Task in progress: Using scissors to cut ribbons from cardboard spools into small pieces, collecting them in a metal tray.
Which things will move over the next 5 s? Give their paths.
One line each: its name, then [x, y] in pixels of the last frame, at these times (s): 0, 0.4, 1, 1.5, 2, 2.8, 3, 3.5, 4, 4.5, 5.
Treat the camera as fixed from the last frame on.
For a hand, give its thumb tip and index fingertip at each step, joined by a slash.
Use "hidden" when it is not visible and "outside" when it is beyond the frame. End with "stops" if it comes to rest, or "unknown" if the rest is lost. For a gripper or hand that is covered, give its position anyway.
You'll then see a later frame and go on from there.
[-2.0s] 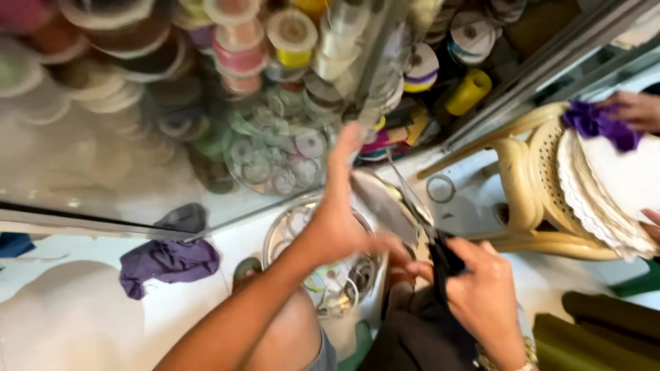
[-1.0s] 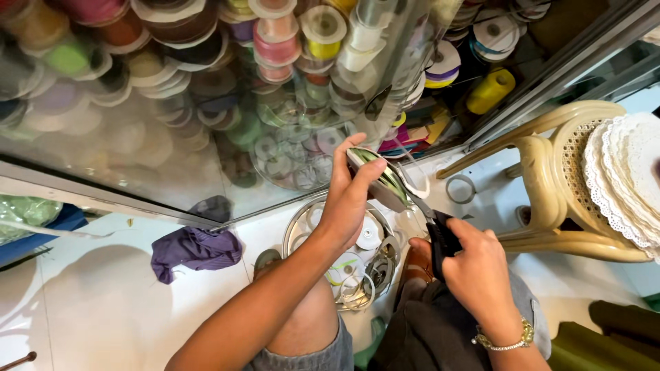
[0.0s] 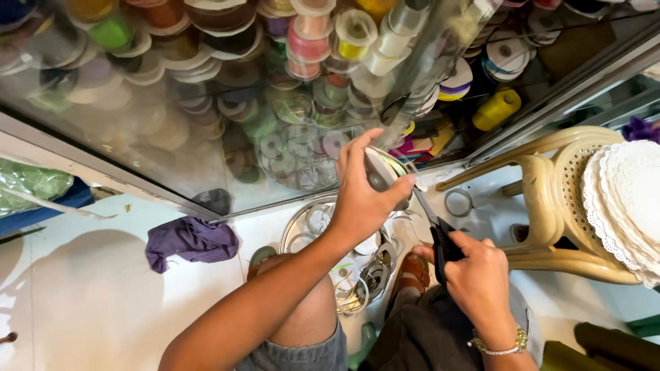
black-handled scissors: [434, 224] [433, 219] [436, 224] [439, 228] [435, 229] [442, 232] [443, 229] [446, 230] [444, 227] [491, 222] [493, 214]
white cardboard spool of green ribbon: [388, 177] [391, 182] [397, 179] [401, 187] [389, 178] [402, 179] [406, 184] [412, 187] [414, 192] [412, 194] [424, 221]
left hand: [410, 181]/[382, 133] [425, 190]/[375, 143] [430, 198]/[379, 134] [433, 213]/[394, 133] [410, 178]/[375, 145] [436, 203]/[385, 143] [440, 211]/[393, 144] [443, 220]/[406, 149] [438, 228]/[418, 151] [395, 181]/[437, 173] [415, 185]/[419, 210]
right hand: [417, 251]/[451, 265] [415, 247]/[449, 255] [417, 252]/[448, 264] [419, 253]/[447, 257] [418, 252]/[450, 263] [432, 252]/[459, 268] [422, 252]/[457, 261] [423, 256]/[455, 264] [421, 255]/[455, 266] [443, 234]/[456, 220] [439, 231]/[453, 243]

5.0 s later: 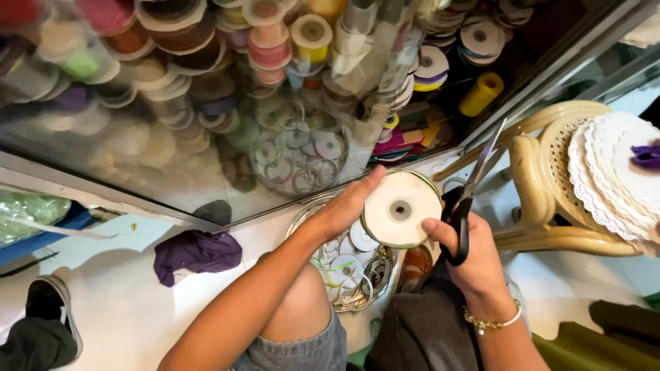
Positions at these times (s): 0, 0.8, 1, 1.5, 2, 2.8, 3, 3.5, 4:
black-handled scissors: [466, 196] [437, 189] [460, 178] [450, 177] [458, 176] [415, 191] [402, 194] [406, 195] [403, 199]
white cardboard spool of green ribbon: [401, 209] [384, 213] [401, 186] [389, 185] [401, 190] [370, 158] [370, 154] [375, 152] [369, 153]
left hand: [388, 175]/[399, 199] [388, 173]/[385, 176] [390, 175]/[392, 178] [381, 173]/[382, 176] [389, 180]/[394, 184] [359, 154]/[357, 154] [358, 150]/[355, 151] [362, 149]/[360, 145] [356, 150]/[356, 143]
right hand: [416, 217]/[432, 228] [404, 211]/[411, 203] [421, 191]/[422, 189] [422, 195]/[417, 196] [427, 197]/[420, 197] [392, 209]/[391, 216] [382, 215]/[384, 222] [389, 216]/[385, 228] [392, 219]/[387, 234]

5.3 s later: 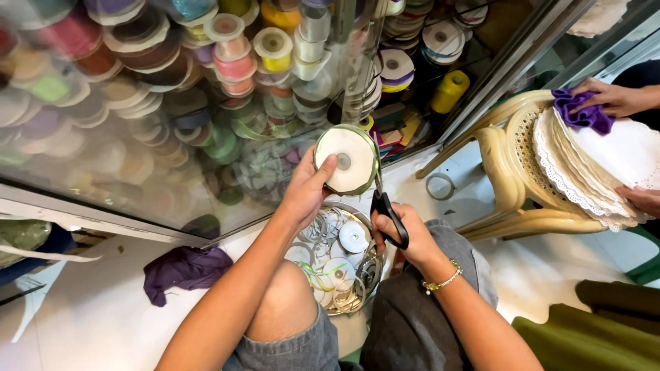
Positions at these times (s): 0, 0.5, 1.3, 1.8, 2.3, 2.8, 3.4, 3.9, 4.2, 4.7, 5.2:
white cardboard spool of green ribbon: [344, 161] [348, 167] [343, 168] [342, 168] [335, 165] [340, 173] [340, 183] [350, 176] [329, 164] [344, 171] [334, 169]
left hand: [334, 155]/[333, 143] [336, 158]/[327, 142] [330, 157]/[319, 136] [333, 158]/[322, 135] [326, 154]/[316, 132] [330, 162]/[328, 133] [335, 164]/[307, 129] [341, 171]/[328, 148] [322, 149]/[313, 138] [334, 158]/[328, 147] [328, 155]/[319, 141]
right hand: [373, 215]/[372, 231] [374, 212]/[371, 230] [372, 219]/[365, 232] [370, 227]/[370, 237] [361, 228]/[370, 238] [368, 225]/[369, 237] [370, 228]/[366, 240] [371, 223]/[377, 240] [367, 229]/[374, 238] [368, 220]/[365, 228] [359, 224]/[365, 239]

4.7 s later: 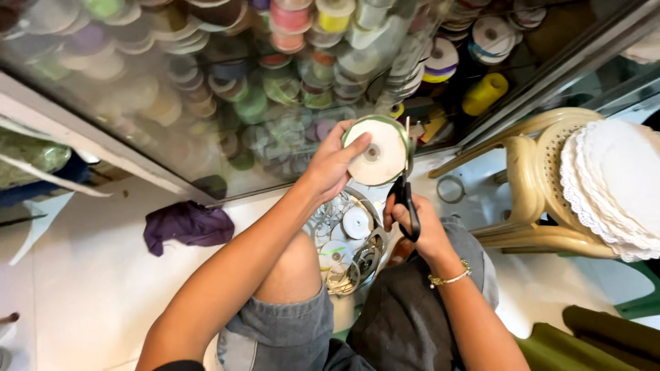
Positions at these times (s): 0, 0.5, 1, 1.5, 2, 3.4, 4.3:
black-handled scissors: [404, 181] [398, 185] [404, 182] [403, 189] [400, 192] [409, 202] [410, 204]
white cardboard spool of green ribbon: [374, 150] [366, 146] [374, 149] [371, 155] [365, 154] [378, 173] [380, 169]
left hand: [368, 135]/[363, 124] [363, 130]/[355, 116] [367, 132]/[360, 117] [373, 139]/[363, 115] [371, 138]/[362, 114] [383, 158]/[385, 130] [384, 159]/[374, 131]
right hand: [392, 203]/[385, 211] [384, 205]/[384, 221] [389, 204]/[381, 215] [391, 214]/[386, 223] [387, 222]/[389, 233] [408, 237]/[374, 226] [401, 237]/[381, 228]

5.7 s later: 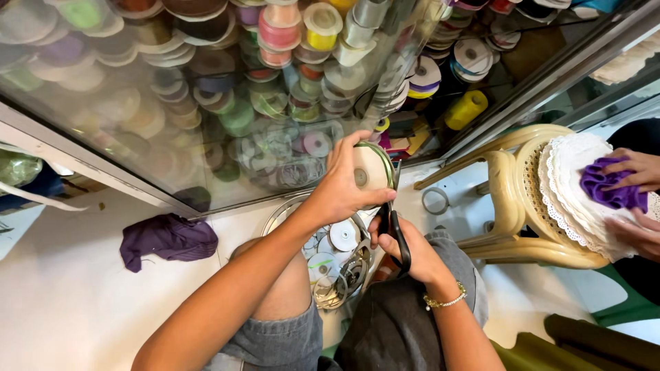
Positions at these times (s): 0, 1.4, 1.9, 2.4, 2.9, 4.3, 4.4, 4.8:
black-handled scissors: [391, 213] [389, 213] [391, 211] [393, 210] [394, 210] [403, 206] stops
white cardboard spool of green ribbon: [371, 175] [370, 177] [372, 180] [373, 173] [374, 178] [383, 185] stops
left hand: [395, 197]/[370, 130] [376, 214]/[377, 137] [376, 217]/[381, 133] [396, 207]/[366, 135] [382, 214]/[375, 142] [377, 220]/[388, 156] [376, 217]/[389, 154] [382, 217]/[391, 147]
right hand: [377, 236]/[370, 232] [373, 240]/[377, 243] [376, 240]/[383, 243] [376, 232]/[382, 239] [376, 233]/[380, 239] [390, 231]/[374, 235] [394, 235]/[372, 233] [375, 237]/[380, 224]

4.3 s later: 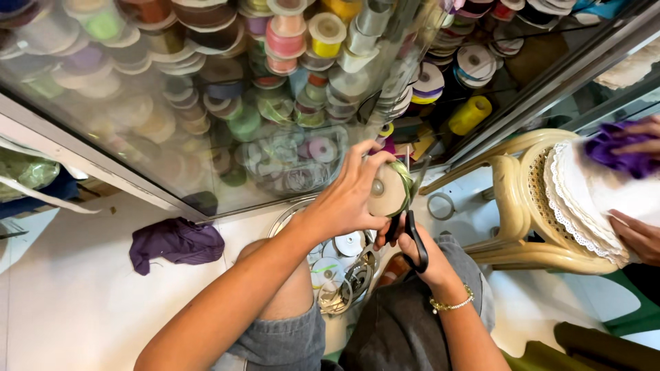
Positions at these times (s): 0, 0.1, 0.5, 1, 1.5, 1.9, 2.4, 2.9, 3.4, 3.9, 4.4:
black-handled scissors: [406, 208] [407, 210] [405, 212] [405, 209] [415, 204] [413, 207] [414, 206] [423, 197] [424, 194] [440, 194] [486, 140]
white cardboard spool of green ribbon: [387, 188] [386, 187] [385, 183] [376, 177] [388, 188] [387, 187] [384, 184] [367, 173] [368, 186] [398, 203] [470, 113]
left hand: [381, 222]/[392, 159] [380, 219]/[393, 157] [386, 219]/[394, 150] [391, 211]/[379, 142] [398, 223]/[396, 156] [397, 221]/[395, 153] [395, 220]/[393, 151] [354, 150]/[385, 148] [358, 176]/[368, 167] [389, 212]/[406, 200] [362, 223]/[354, 167]
right hand: [394, 233]/[378, 237] [398, 237]/[376, 235] [380, 239]/[384, 227] [380, 230]/[394, 228] [396, 220]/[412, 227] [388, 227]/[409, 232] [392, 222]/[408, 231] [395, 210]/[401, 208] [393, 205]/[400, 198] [430, 193]/[407, 210] [481, 119]/[482, 128]

